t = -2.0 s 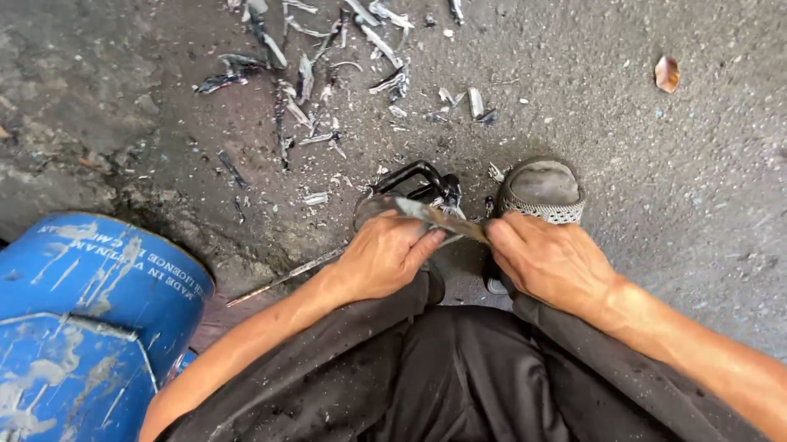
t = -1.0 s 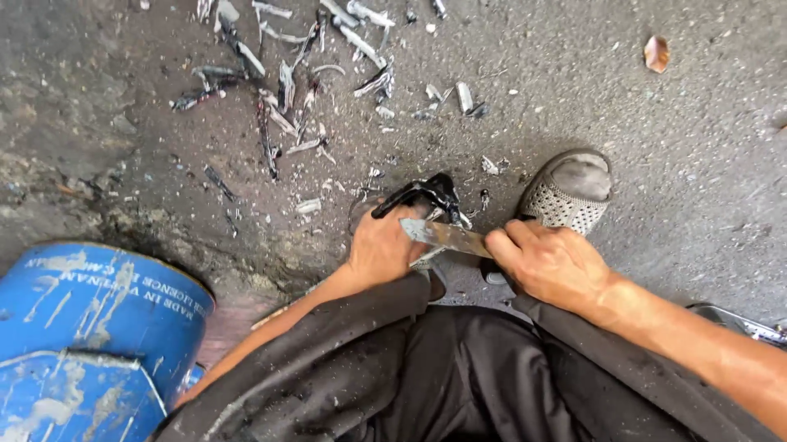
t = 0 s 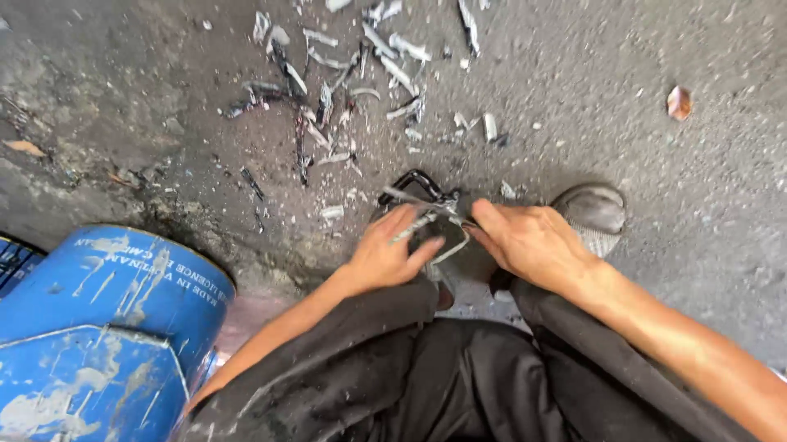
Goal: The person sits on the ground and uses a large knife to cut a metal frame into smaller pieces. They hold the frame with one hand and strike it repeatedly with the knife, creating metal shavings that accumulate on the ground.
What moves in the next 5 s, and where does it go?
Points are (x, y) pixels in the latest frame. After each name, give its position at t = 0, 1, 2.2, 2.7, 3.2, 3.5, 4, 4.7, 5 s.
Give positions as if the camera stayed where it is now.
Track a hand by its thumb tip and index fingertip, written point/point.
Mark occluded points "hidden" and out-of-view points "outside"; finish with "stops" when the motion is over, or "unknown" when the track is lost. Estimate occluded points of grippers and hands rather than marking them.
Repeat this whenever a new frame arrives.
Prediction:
large flat-bladed knife: (445, 212) (439, 195) (418, 137) (449, 179) (428, 180) (438, 164) (423, 179) (421, 163) (436, 171)
black and silver metal frame with shaft: (427, 215) (415, 199) (416, 197) (414, 190) (409, 191) (412, 189) (409, 188) (407, 182) (410, 189)
left hand: (437, 235)/(426, 205) (431, 250)/(381, 195) (429, 245)/(396, 193) (430, 238)/(384, 189) stops
right hand: (472, 233)/(486, 222) (505, 233)/(496, 222) (449, 157)/(452, 151) (480, 225)/(480, 195) (480, 225)/(477, 213) (474, 206)/(482, 195) (453, 222)/(461, 213) (451, 215)/(460, 205) (476, 206)/(475, 199)

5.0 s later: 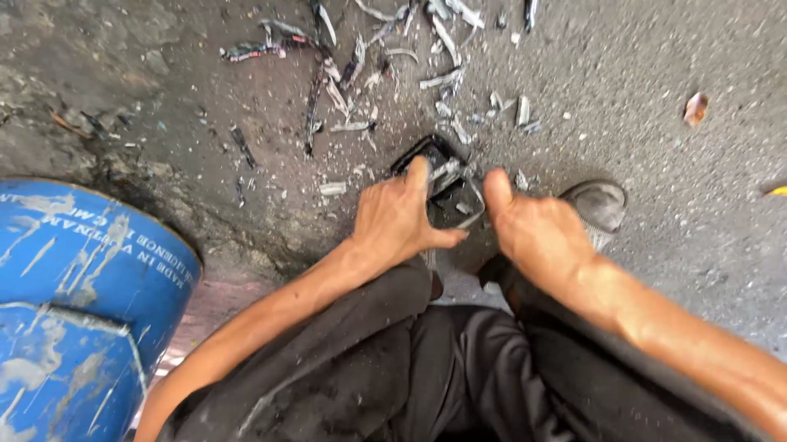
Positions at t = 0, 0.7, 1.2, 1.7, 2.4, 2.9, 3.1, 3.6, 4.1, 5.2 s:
large flat-bladed knife: (470, 166) (454, 164) (516, 136) (468, 174) (485, 132) (476, 167) (467, 168) (464, 170) (453, 165) (517, 162)
left hand: (458, 235)/(417, 177) (458, 239)/(420, 179) (460, 229)/(422, 169) (455, 232)/(414, 174) (453, 235)/(415, 172) (452, 235)/(411, 177) (453, 231)/(410, 172) (452, 230)/(411, 168) (456, 229)/(412, 171) (461, 224)/(422, 147)
right hand: (507, 207)/(509, 200) (508, 200)/(504, 187) (522, 189)/(541, 180) (483, 214)/(499, 209) (525, 165)/(527, 163) (492, 207)/(508, 197) (481, 214)/(495, 200) (481, 210)/(497, 205) (491, 201)/(493, 199) (616, 137)/(554, 120)

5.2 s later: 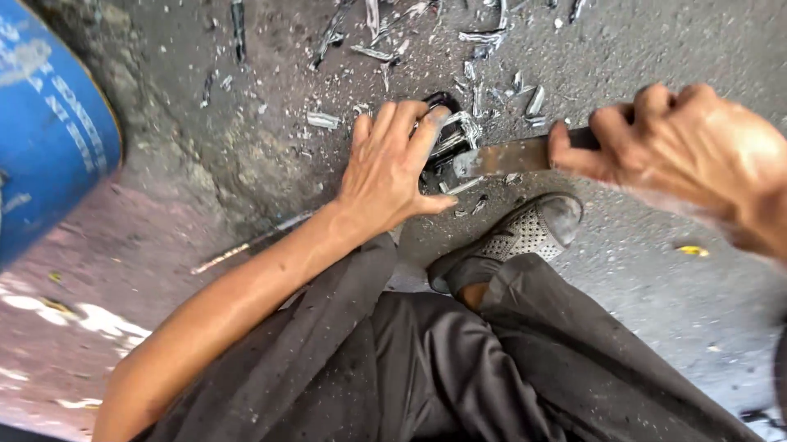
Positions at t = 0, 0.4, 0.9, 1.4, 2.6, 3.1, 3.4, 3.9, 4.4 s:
large flat-bladed knife: (516, 156) (502, 143) (485, 147) (565, 160) (508, 126) (495, 128) (485, 139) (532, 116) (526, 145)
black and silver metal frame with shaft: (449, 139) (440, 132) (437, 134) (434, 148) (482, 153) (493, 153) (486, 148) (502, 161) (485, 165)
left hand: (448, 205)/(441, 109) (442, 209)/(436, 106) (444, 215)/(434, 101) (454, 163)/(416, 120) (471, 169)/(444, 137) (499, 182)/(473, 138) (500, 176)/(457, 150) (489, 191)/(466, 151) (475, 189)/(455, 144)
right hand: (615, 151)/(563, 123) (570, 125)/(541, 110) (549, 130)/(527, 105) (591, 204)/(603, 193) (522, 190)/(529, 175) (507, 189)/(523, 164) (500, 191)/(513, 179) (534, 174)/(548, 177) (538, 185)/(552, 186)

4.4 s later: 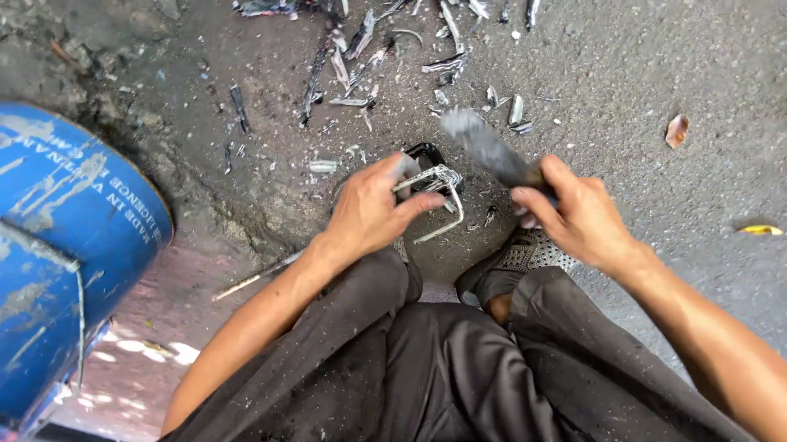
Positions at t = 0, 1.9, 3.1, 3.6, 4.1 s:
large flat-bladed knife: (499, 157) (707, 142) (594, 186) (554, 180) (553, 161)
black and silver metal frame with shaft: (429, 187) (474, 116) (474, 116) (511, 99) (502, 71)
right hand: (516, 196)/(533, 195) (648, 195)/(639, 180) (581, 243)/(571, 230) (551, 223)/(539, 227) (550, 213)/(541, 215)

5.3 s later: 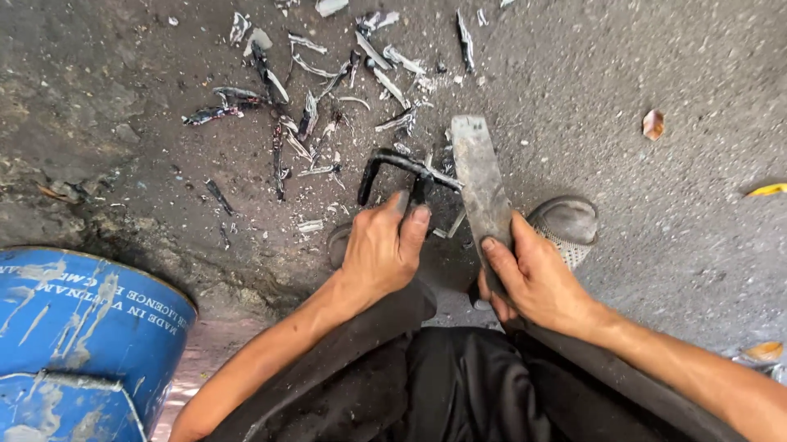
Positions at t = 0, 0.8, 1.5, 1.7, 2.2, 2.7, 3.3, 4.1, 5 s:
large flat-bladed knife: (483, 196) (453, 195) (502, 158) (497, 163) (503, 155) (513, 157) (471, 158) (460, 166) (442, 143)
black and silver metal frame with shaft: (416, 184) (399, 188) (401, 181) (397, 181) (395, 181) (397, 177) (390, 179) (397, 168) (394, 169)
left hand: (427, 211)/(408, 215) (406, 204)/(413, 215) (446, 175)/(402, 202) (441, 171)/(401, 194) (425, 185)/(416, 171) (421, 185)/(418, 165) (433, 192)/(402, 172) (425, 199)/(356, 141) (427, 203)/(360, 150)
right hand: (489, 247)/(486, 241) (499, 255)/(504, 251) (516, 208)/(529, 210) (516, 205)/(537, 205) (518, 203)/(532, 211) (521, 206)/(530, 214) (486, 207)/(477, 209) (468, 219)/(464, 220) (445, 196)/(442, 200)

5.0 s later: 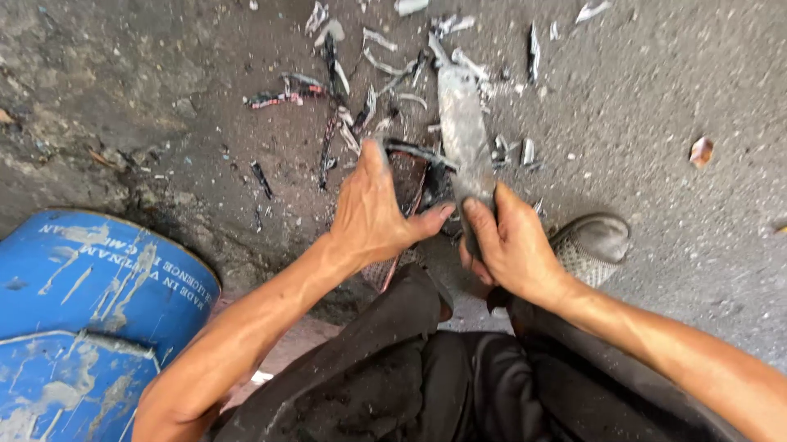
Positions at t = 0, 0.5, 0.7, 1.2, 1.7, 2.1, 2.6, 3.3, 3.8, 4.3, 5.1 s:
large flat-bladed knife: (467, 153) (452, 157) (608, 115) (519, 189) (473, 192) (479, 182) (476, 185) (549, 140) (576, 159) (553, 160) (543, 156)
black and silver metal frame with shaft: (418, 174) (418, 174) (435, 193) (432, 188) (426, 186) (424, 184) (430, 185) (463, 202) (449, 189) (385, 174) (376, 162)
left hand: (447, 210)/(385, 153) (442, 215)/(385, 142) (434, 226)/(389, 144) (447, 226)/(392, 139) (448, 237)/(398, 154) (454, 242)/(399, 151) (451, 242)/(402, 156) (426, 221)/(385, 168) (442, 169)/(433, 143) (368, 191)/(349, 176) (383, 201)/(362, 176)
right hand: (466, 205)/(462, 208) (474, 195)/(459, 218) (594, 168)/(574, 172) (527, 233)/(512, 231) (490, 227)/(474, 237) (492, 232)/(487, 237) (491, 224)/(476, 230) (566, 190)/(541, 188) (565, 217)/(555, 210) (558, 213)/(571, 221) (569, 180)/(594, 180)

